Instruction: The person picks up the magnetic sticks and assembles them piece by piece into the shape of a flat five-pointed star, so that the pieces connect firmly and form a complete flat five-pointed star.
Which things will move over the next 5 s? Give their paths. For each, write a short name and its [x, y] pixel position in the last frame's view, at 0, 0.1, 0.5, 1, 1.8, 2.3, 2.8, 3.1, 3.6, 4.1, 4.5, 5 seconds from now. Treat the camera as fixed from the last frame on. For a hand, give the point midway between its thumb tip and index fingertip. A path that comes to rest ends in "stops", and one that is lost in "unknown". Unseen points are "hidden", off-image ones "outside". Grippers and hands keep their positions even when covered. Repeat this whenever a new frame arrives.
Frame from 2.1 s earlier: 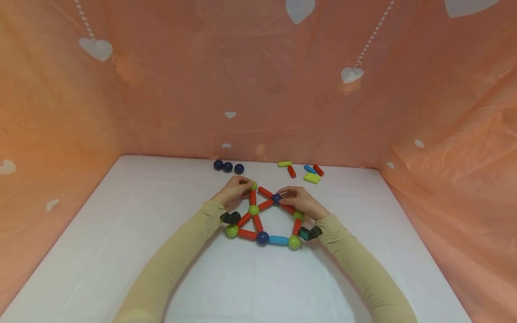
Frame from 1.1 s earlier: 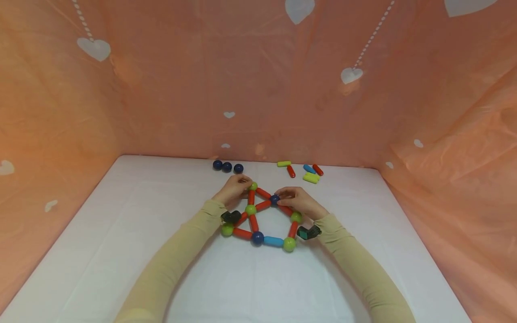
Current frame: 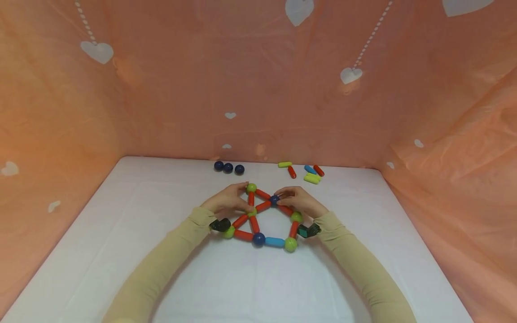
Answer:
magnetic stick-and-ball star assembly: [258, 216] [258, 216] [258, 216] [250, 213] [249, 213] [248, 213] stops
yellow-green magnetic stick: [311, 180] [311, 180] [311, 180] [311, 180] [311, 180] [310, 180] [309, 179] [307, 183] [291, 190] [278, 198] stops
left hand: [250, 197] [250, 199] [249, 200] [239, 202] [237, 203] [233, 206] [231, 205] stops
right hand: [273, 200] [273, 200] [273, 200] [270, 200] [307, 177] [306, 179] [306, 179] [303, 183] [287, 191] [273, 198] stops

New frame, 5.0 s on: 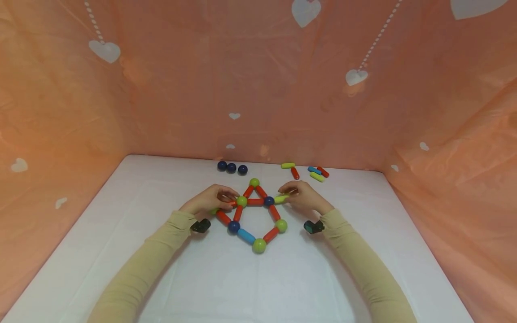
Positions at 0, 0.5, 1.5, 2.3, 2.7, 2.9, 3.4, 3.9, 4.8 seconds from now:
yellow-green magnetic stick: [281, 199] [281, 200] [281, 200] [272, 194] stops
red magnetic stick: [295, 173] [295, 173] [294, 173] [296, 184] [297, 188] [294, 189] [286, 201] [283, 206] [283, 206]
right hand: [278, 196] [291, 177] [294, 175] [298, 185] [295, 189] [293, 190] [285, 199] stops

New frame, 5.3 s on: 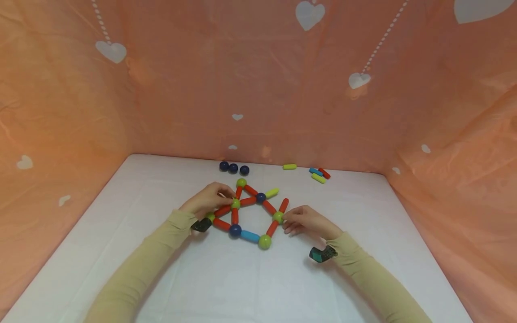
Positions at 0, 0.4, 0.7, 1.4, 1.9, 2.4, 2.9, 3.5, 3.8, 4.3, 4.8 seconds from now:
magnetic stick-and-ball star assembly: [244, 214] [246, 215] [253, 220] [264, 224] stops
yellow-green magnetic stick: [271, 193] [270, 192] [262, 189] [251, 192] stops
red magnetic stick: [284, 205] [284, 202] [280, 193] [269, 188] stops
dark blue magnetic ball: [244, 170] [244, 170] [244, 170] [244, 170] [244, 170] [244, 170] [246, 171] [253, 180] [252, 180] [248, 181] [248, 182]
left hand: [232, 202] [233, 206] [237, 214] [246, 220] [238, 168] [237, 156] [243, 156] [252, 178] [250, 177] [245, 180] [246, 181]
right hand: [280, 220] [277, 217] [281, 205] [278, 196] stops

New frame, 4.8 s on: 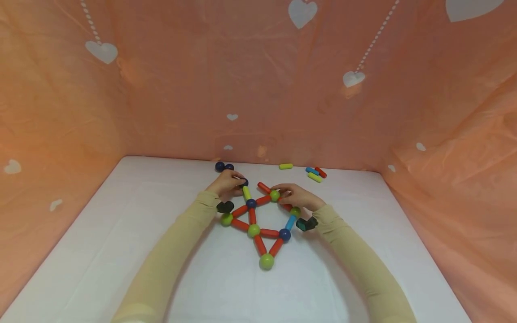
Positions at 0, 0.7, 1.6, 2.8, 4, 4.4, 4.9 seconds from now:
magnetic stick-and-ball star assembly: [260, 225] [261, 225] [262, 228] [262, 229] [251, 223] stops
dark blue magnetic ball: [244, 182] [251, 183] [251, 186] [249, 188] [258, 183] stops
left hand: [242, 181] [248, 181] [250, 187] [245, 199] [226, 203] stops
right hand: [271, 196] [271, 197] [272, 197] [278, 201] [279, 210] [297, 189] [311, 175]

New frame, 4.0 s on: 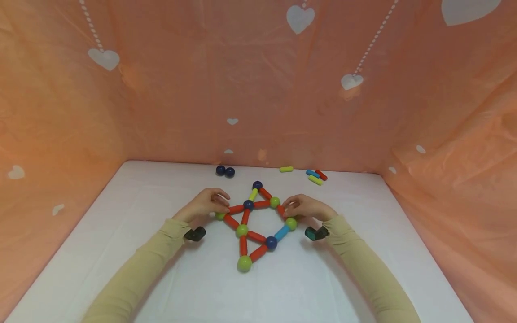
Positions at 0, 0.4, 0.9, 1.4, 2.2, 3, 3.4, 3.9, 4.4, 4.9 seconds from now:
yellow-green magnetic stick: [315, 180] [315, 180] [314, 178] [309, 184] [284, 200] stops
right hand: [279, 212] [297, 191] [311, 177] [306, 184] [281, 199] [314, 175] [320, 173] [317, 174] [321, 178] [319, 186]

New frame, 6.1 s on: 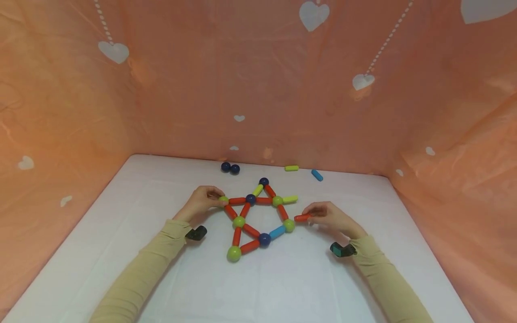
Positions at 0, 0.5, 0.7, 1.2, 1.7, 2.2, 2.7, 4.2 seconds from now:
magnetic stick-and-ball star assembly: [250, 219] [250, 219] [250, 219] [250, 219] [250, 219] [251, 219] [251, 219] [273, 226]
yellow-green magnetic stick: [258, 190] [258, 190] [258, 190] [258, 190] [258, 190] [258, 190] [257, 190] [244, 217]
red magnetic stick: [271, 191] [271, 191] [271, 191] [271, 191] [271, 191] [271, 191] [269, 191] [246, 205]
dark blue magnetic ball: [264, 182] [264, 182] [264, 182] [264, 182] [264, 182] [264, 182] [262, 182] [233, 209]
yellow-green magnetic stick: [290, 199] [290, 199] [290, 199] [290, 199] [290, 199] [290, 199] [288, 198] [257, 189]
red magnetic stick: [301, 218] [301, 220] [299, 218] [299, 217] [300, 217] [300, 217] [298, 216] [276, 187]
left hand: [222, 200] [222, 200] [222, 200] [222, 200] [223, 200] [237, 200] [235, 200] [231, 200]
right hand: [301, 218] [300, 218] [299, 215] [298, 213] [303, 214] [298, 230] [292, 229] [300, 214]

